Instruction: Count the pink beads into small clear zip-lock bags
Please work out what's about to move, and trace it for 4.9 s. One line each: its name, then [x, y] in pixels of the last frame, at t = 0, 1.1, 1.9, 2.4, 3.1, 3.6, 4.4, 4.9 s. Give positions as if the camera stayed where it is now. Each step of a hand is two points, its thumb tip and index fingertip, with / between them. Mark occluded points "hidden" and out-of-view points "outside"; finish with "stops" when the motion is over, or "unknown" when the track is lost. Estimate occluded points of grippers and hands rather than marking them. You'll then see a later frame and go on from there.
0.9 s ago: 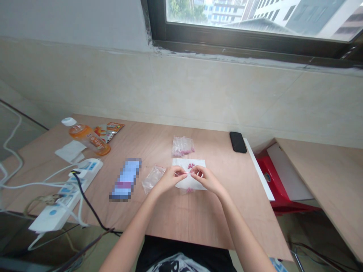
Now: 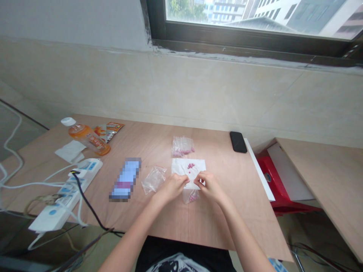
small clear zip-lock bag: [191, 193] [200, 150] [194, 146] stops
small clear zip-lock bag: [155, 179] [155, 179] [155, 179] [158, 172] [171, 171] [184, 175] stops
left hand: [188, 181]/[188, 185] [180, 174]/[180, 171] [179, 175]/[177, 171] [164, 171]/[153, 163] [177, 175]/[173, 162] [189, 180]/[187, 165] stops
right hand: [196, 181]/[196, 185] [202, 151]/[202, 153] [197, 169]/[197, 166] [193, 173]/[192, 171] stops

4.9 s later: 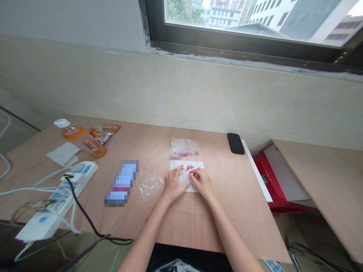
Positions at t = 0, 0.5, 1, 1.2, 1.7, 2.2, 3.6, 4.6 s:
right hand: [190, 174]/[189, 175] [194, 167]/[194, 166] [194, 170]/[193, 170] [194, 171]/[193, 171] [191, 172]/[191, 172] [192, 168]/[191, 169] [192, 169]/[191, 167] [190, 171]/[190, 170]

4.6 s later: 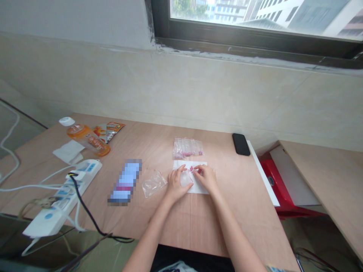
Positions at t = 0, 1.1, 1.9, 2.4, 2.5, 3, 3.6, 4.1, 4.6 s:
small clear zip-lock bag: [186, 178] [185, 178] [187, 189] [190, 192] [190, 193] [193, 197] [193, 205] [197, 205] [198, 204]
left hand: [190, 184]/[185, 166] [189, 183]/[184, 166] [189, 183]/[188, 182] [193, 185]/[194, 189] [192, 185]/[192, 188] [189, 188]/[191, 192] [192, 193]/[193, 195] stops
right hand: [194, 172]/[194, 170] [193, 174]/[192, 174] [193, 182]/[191, 176] [195, 184]/[194, 181] [196, 184]/[194, 181] [198, 187]/[194, 179] [199, 193]/[195, 192] [204, 194]/[202, 197] [209, 195]/[205, 196]

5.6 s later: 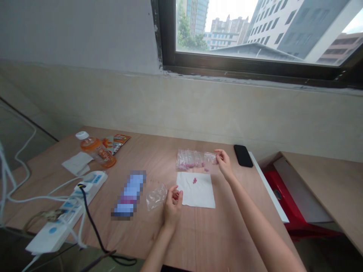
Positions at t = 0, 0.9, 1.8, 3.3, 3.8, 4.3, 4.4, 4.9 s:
small clear zip-lock bag: [157, 196] [156, 197] [184, 184] [185, 189] stops
pile of pink beads: [195, 181] [195, 181] [195, 181] hidden [195, 182] [195, 182] [195, 182] [191, 187]
left hand: [181, 193]/[178, 188] [176, 192]/[172, 184] [189, 192]/[184, 176] [193, 195]/[188, 181] stops
right hand: [216, 155]/[214, 152] [206, 180]/[205, 179] [199, 184]/[195, 181] [192, 188]/[191, 187] [198, 181]/[199, 181] [197, 185]/[196, 184] [197, 185]/[196, 184] [192, 187]/[190, 186]

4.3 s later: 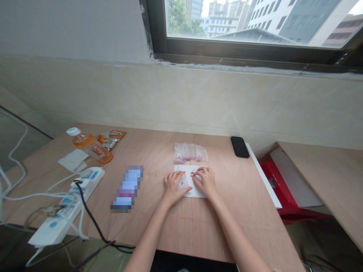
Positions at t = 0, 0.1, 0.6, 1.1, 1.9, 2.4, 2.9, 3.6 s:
pile of pink beads: [192, 175] [192, 174] [188, 180] [192, 175] [187, 179] [192, 173] [192, 173] [184, 180]
right hand: [194, 177]/[193, 176] [194, 177]/[193, 176] [189, 179]/[187, 179] [193, 175]/[194, 175] [188, 178]/[188, 178] [195, 173]/[193, 171] [196, 174]/[195, 173] [186, 179]/[185, 177]

